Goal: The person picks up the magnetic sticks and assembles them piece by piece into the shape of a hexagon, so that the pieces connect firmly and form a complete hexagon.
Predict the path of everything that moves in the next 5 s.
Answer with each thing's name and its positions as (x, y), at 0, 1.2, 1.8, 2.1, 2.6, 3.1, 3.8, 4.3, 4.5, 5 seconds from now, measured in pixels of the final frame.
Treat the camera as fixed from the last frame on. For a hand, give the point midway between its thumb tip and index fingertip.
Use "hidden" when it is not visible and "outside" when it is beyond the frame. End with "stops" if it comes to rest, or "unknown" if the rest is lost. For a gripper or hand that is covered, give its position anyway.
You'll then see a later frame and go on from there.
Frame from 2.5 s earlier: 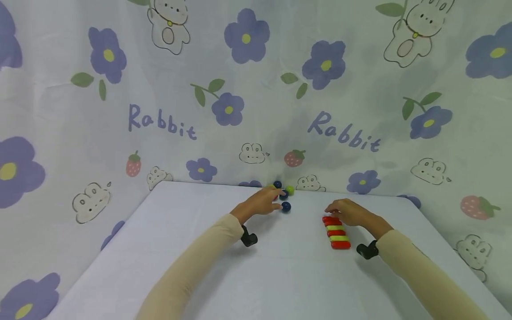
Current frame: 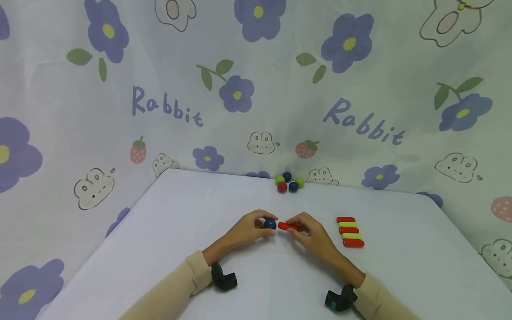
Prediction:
dark blue magnetic ball: (270, 224) (259, 223) (259, 224) (259, 227) (259, 228) (257, 226) (257, 228) (259, 231) (259, 231) hidden
red magnetic stick: (287, 227) (274, 229) (273, 230) (272, 230) (271, 233) (268, 228) (269, 231) (269, 233) stops
dark blue magnetic ball: (293, 187) (293, 187) (293, 187) (293, 188) (294, 191) (292, 208) (284, 231) (284, 233) stops
right hand: (283, 230) (293, 214) (292, 191) (289, 190) (288, 192) (285, 208) (278, 234) stops

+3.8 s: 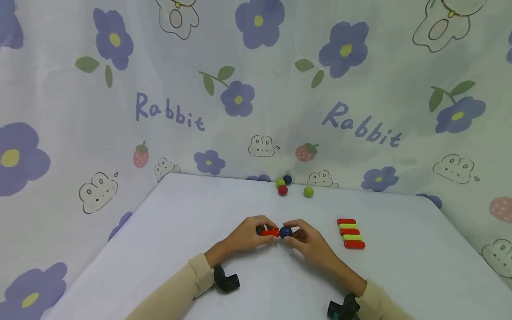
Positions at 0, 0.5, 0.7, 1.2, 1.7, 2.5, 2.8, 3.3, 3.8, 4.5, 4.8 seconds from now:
dark blue magnetic ball: (259, 230) (261, 233) (261, 233) hidden hidden (236, 230) (236, 230) (237, 231) (239, 233) (231, 234) (229, 232)
red magnetic stick: (270, 233) (270, 235) (271, 235) (271, 237) hidden hidden hidden hidden hidden (241, 233) (239, 232)
dark blue magnetic ball: (286, 232) (286, 234) (286, 234) (283, 234) (273, 235) (270, 233) (270, 232) (271, 235) hidden hidden hidden
red magnetic stick: (346, 221) (346, 221) (346, 221) (346, 221) (346, 221) (335, 214) (300, 229) (287, 236) (284, 237) (279, 237) (278, 237)
right hand: (280, 236) (280, 238) (280, 238) (281, 239) (306, 224) (331, 218) (295, 233) (283, 242) (280, 243) (296, 216) (305, 196)

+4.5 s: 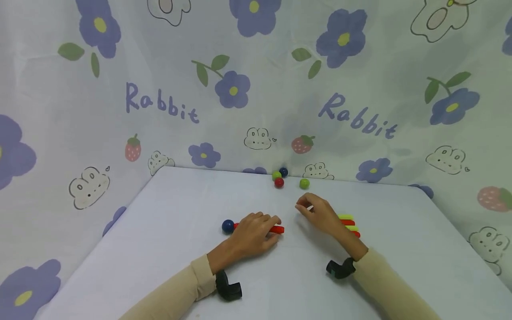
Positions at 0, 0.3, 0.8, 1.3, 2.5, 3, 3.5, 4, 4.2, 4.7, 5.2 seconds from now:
dark blue magnetic ball: (228, 227) (226, 225) (224, 225) (222, 223) (221, 223) (221, 224) (208, 223) (206, 224) (209, 227) stops
red magnetic stick: (238, 226) (236, 225) (235, 225) (235, 224) (233, 223) (234, 223) (224, 224) (222, 225) (224, 226) stops
lime green magnetic ball: (304, 183) (304, 183) (304, 183) (304, 185) (285, 227) (282, 228) (273, 230) (273, 231) (274, 227) stops
yellow-green magnetic stick: (346, 217) (346, 217) (346, 217) (346, 217) (346, 217) (346, 217) (346, 217) (342, 217) (342, 216) (316, 214) (290, 229)
right hand: (293, 208) (302, 188) (301, 181) (300, 183) (280, 229) (279, 231) (288, 225) (342, 219) (342, 219) (316, 217) (288, 234)

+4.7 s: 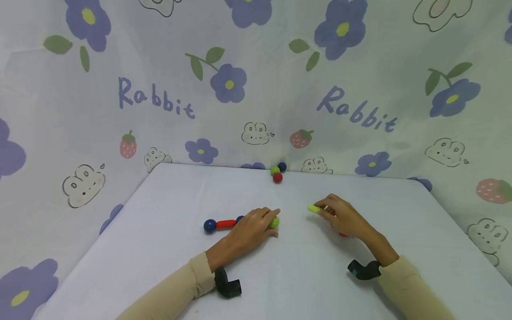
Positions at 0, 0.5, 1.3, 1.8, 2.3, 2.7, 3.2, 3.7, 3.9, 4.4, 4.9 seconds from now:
dark blue magnetic ball: (210, 226) (210, 225) (196, 223) (191, 222) (193, 223) (198, 223) (198, 224) (198, 225) (197, 226) (194, 221) (192, 218)
red magnetic stick: (226, 224) (226, 224) (212, 223) (207, 221) (209, 223) (214, 222) (214, 223) (214, 223) (214, 224) (210, 220) (208, 217)
dark blue magnetic ball: (240, 220) (240, 220) (228, 223) (223, 221) (226, 221) (230, 221) (230, 221) (230, 222) (230, 221) (226, 219) (223, 217)
yellow-green magnetic stick: (315, 209) (289, 225) (278, 225) (273, 227) (276, 227) (279, 224) (279, 223) (279, 226) (279, 225) (279, 228) hidden
red magnetic ball: (278, 177) (278, 177) (278, 177) (276, 179) (282, 183) (293, 201) (295, 220) (293, 224) (291, 225) (286, 229) (283, 227)
left hand: (275, 225) (275, 227) (276, 227) (269, 230) (275, 230) (278, 228) (275, 226) (274, 228) (274, 228) (282, 233) (279, 230)
right hand: (315, 212) (287, 230) (285, 218) (273, 181) (276, 183) (288, 201) (291, 221) (289, 224) (288, 225) (284, 232) (305, 220)

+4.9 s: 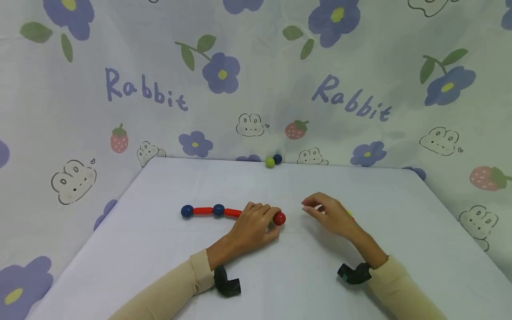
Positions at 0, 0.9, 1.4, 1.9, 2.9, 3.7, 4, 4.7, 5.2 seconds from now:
dark blue magnetic ball: (187, 212) (184, 211) (184, 212) (180, 211) (164, 209) (161, 214) stops
red magnetic stick: (203, 211) (200, 212) (200, 212) (196, 212) (180, 210) (177, 214) stops
dark blue magnetic ball: (218, 210) (216, 213) (215, 212) (211, 212) (196, 210) (193, 214) stops
red magnetic stick: (233, 212) (229, 217) (228, 216) (226, 216) (210, 213) stops
red magnetic stick: (325, 210) (312, 207) (294, 216) (286, 218) (275, 219) stops
lime green magnetic ball: (270, 163) (270, 163) (270, 163) (270, 163) (270, 163) (268, 162) (267, 166) (279, 179) (291, 206)
right hand: (301, 210) (310, 213) (292, 221) (286, 223) (324, 210) (264, 169) (262, 170) (273, 181) (287, 209)

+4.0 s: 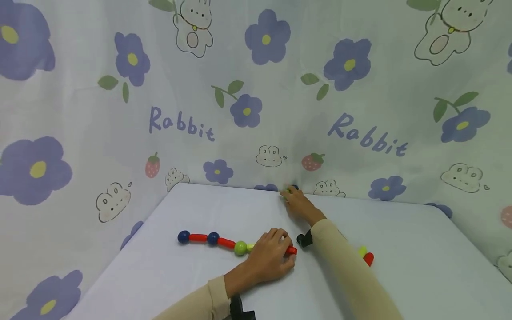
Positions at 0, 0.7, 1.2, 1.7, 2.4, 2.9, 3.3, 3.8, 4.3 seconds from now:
dark blue magnetic ball: (184, 236) (185, 236) (185, 237) (186, 236) (176, 233) stops
red magnetic stick: (198, 237) (199, 237) (199, 237) (201, 236) (190, 234) stops
dark blue magnetic ball: (213, 238) (214, 238) (214, 238) (215, 237) (204, 235) stops
red magnetic stick: (226, 243) (227, 243) (227, 242) (229, 242) (216, 239) stops
lime green magnetic ball: (241, 248) (241, 248) (241, 247) (242, 246) (230, 244) stops
yellow-green magnetic stick: (250, 247) (251, 246) (251, 246) (252, 246) (245, 243) stops
lime green magnetic ball: (284, 195) (296, 209) (308, 236) (304, 250) (293, 251) stops
yellow-green magnetic stick: (362, 252) (362, 252) (362, 252) (362, 252) (358, 251) (355, 251) (344, 242) (308, 249) (303, 252)
right hand: (279, 199) (289, 210) (304, 239) (300, 252) (319, 248) (353, 257) (340, 249) (302, 254) (297, 256)

